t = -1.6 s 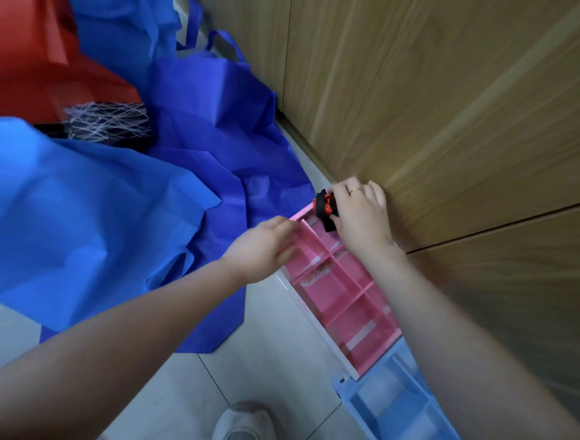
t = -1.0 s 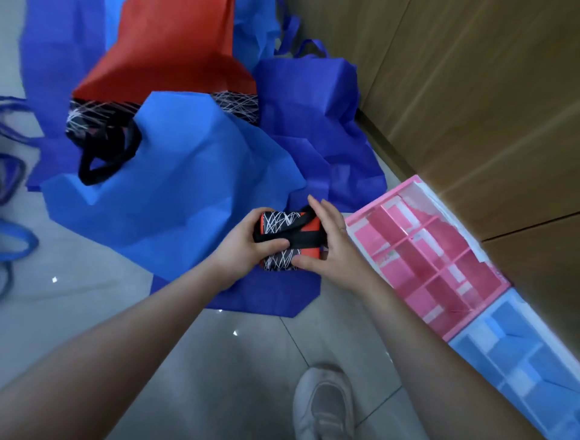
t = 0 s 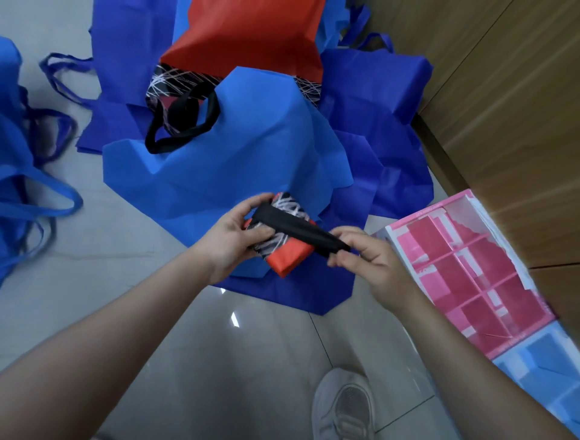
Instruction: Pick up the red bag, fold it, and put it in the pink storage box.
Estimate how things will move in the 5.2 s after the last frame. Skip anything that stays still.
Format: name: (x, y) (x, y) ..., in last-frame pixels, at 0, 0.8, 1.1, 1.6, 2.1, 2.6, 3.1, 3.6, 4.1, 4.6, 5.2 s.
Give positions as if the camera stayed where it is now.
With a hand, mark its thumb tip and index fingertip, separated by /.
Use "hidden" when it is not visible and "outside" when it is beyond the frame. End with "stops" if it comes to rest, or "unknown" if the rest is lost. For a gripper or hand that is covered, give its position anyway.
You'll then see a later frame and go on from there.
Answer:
folded red bag with black handles: (283, 234) (256, 280) (272, 279) (270, 261) (279, 244) (285, 252) (306, 238) (294, 237) (302, 198) (315, 212) (383, 222)
left hand: (275, 229)/(280, 199) (267, 265)/(283, 249) (278, 265)/(308, 247) (263, 259)/(300, 254) (268, 232)/(285, 216) (310, 258)/(296, 244) (288, 213)/(304, 211) (281, 217)/(285, 214) (282, 185)/(290, 177) (296, 207)/(310, 202) (365, 232)/(369, 210)
right hand: (333, 254)/(326, 265) (333, 267)/(318, 270) (313, 267)/(314, 234) (335, 238)/(338, 240) (317, 229)/(309, 222) (294, 252)/(305, 240) (332, 225)/(338, 228) (317, 236)/(310, 237) (340, 201)/(336, 190) (330, 203)/(333, 216) (392, 233)/(403, 211)

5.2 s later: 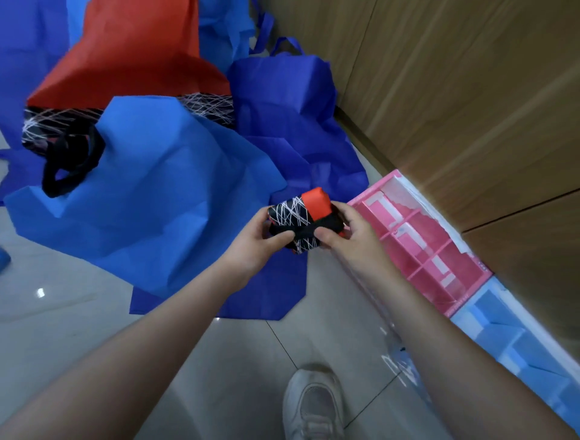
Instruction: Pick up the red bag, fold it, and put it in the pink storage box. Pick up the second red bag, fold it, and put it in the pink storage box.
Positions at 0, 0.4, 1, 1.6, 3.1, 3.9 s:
folded red bag with black handles: (305, 220) (398, 195) (381, 200) (386, 206) stops
red Classic Fashion tote bag: (131, 63) (131, 63) (131, 63) (131, 63) outside (27, 359)
pink storage box with compartments: (417, 247) (398, 260) (391, 262) (425, 238) (249, 280) (249, 280)
light blue tote bag: (150, 195) (150, 195) (150, 195) (150, 195) (150, 195) (183, 271)
left hand: (291, 233)/(290, 210) (352, 240)/(353, 224) (326, 264)/(335, 252) (291, 250)/(292, 249) outside outside
right hand: (312, 228)/(318, 206) (405, 209)/(410, 182) (391, 209)/(391, 175) (331, 219)/(318, 221) outside (132, 366)/(38, 319)

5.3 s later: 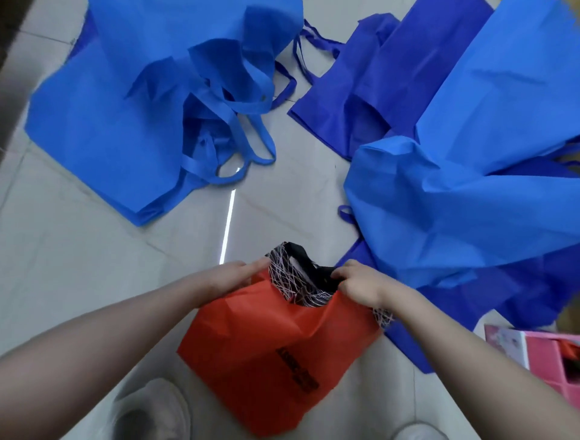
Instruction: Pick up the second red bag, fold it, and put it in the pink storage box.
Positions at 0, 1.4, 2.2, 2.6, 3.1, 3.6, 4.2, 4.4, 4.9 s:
red Classic Fashion tote bag: (279, 340) (271, 317) (231, 302) (253, 274) (265, 270) (285, 289) (251, 295) (249, 289) (262, 275)
left hand: (279, 257)/(258, 286) (249, 257)/(237, 237) (229, 311)/(259, 258) (261, 276)/(251, 226) (287, 244)/(285, 211) (257, 215)/(267, 198) (232, 321)/(246, 273) (239, 303)/(246, 262) (284, 242)/(281, 241)
right hand: (342, 286)/(333, 283) (315, 205)/(322, 196) (308, 287)/(334, 261) (323, 261)/(327, 258) (323, 260)/(321, 242) (356, 211)/(342, 204) (330, 304)/(338, 284) (326, 298)/(337, 276) (336, 291)/(343, 306)

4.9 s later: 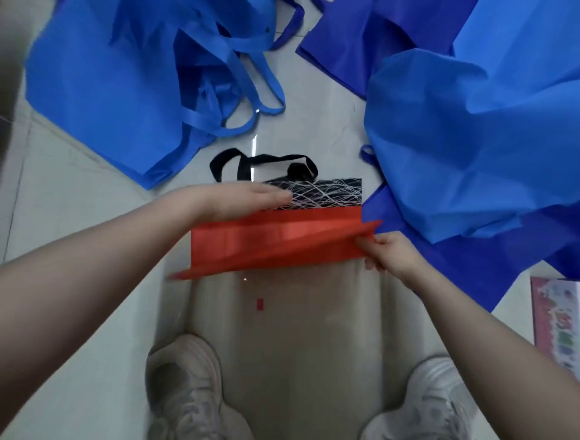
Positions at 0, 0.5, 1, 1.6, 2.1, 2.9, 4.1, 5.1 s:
red Classic Fashion tote bag: (276, 231) (282, 226) (291, 219) (288, 219) (287, 233) (283, 223) (299, 202) (303, 231)
left hand: (295, 191)/(295, 195) (257, 273)/(276, 232) (258, 255)/(273, 226) (251, 247)/(258, 223) (243, 252)/(253, 251) (234, 237)/(245, 221) (297, 222)/(289, 221) (285, 289)/(293, 236)
right hand: (358, 246)/(366, 261) (357, 234)/(375, 235) (272, 254)/(269, 206) (311, 266)/(301, 211) (310, 241)/(322, 250) (319, 221)/(344, 221) (321, 248)/(325, 261) (324, 206)/(320, 189)

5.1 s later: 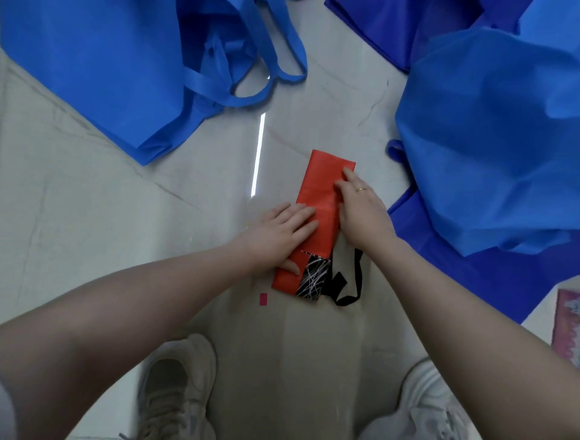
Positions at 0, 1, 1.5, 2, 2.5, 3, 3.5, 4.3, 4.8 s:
red Classic Fashion tote bag: (315, 222) (310, 247) (310, 248) (307, 249) (305, 254) (304, 258) (295, 260) (289, 250) (294, 237)
left hand: (291, 284)/(304, 227) (293, 278)/(303, 197) (287, 277)/(312, 222) (280, 279)/(302, 233) (296, 267)/(338, 233) (280, 278)/(326, 236) (274, 282)/(303, 226) (282, 275)/(286, 225) (293, 223)/(290, 213)
right hand: (343, 197)/(338, 176) (330, 239)/(325, 219) (315, 257)/(339, 216) (338, 235)/(353, 207) (370, 213)/(366, 227) (346, 236)/(365, 247) (402, 219)/(400, 227) (305, 309)/(303, 267) (296, 263)/(308, 254)

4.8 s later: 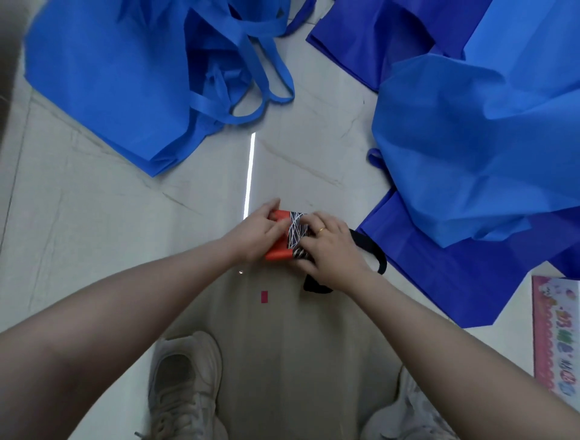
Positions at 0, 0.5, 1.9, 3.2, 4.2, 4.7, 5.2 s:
red Classic Fashion tote bag: (290, 236) (289, 235) (402, 106) (402, 135) (399, 119) (410, 104) (429, 118)
left hand: (289, 223)/(285, 216) (287, 227)/(288, 203) (415, 104)/(414, 73) (398, 115)/(424, 81) (399, 117)/(428, 83) (381, 104)/(384, 76) (427, 120)/(460, 72)
right hand: (293, 257)/(304, 251) (292, 224)/(318, 209) (425, 122)/(429, 113) (452, 124)/(465, 75) (424, 166)/(448, 173) (528, 74)/(508, 117) (482, 119)/(489, 75)

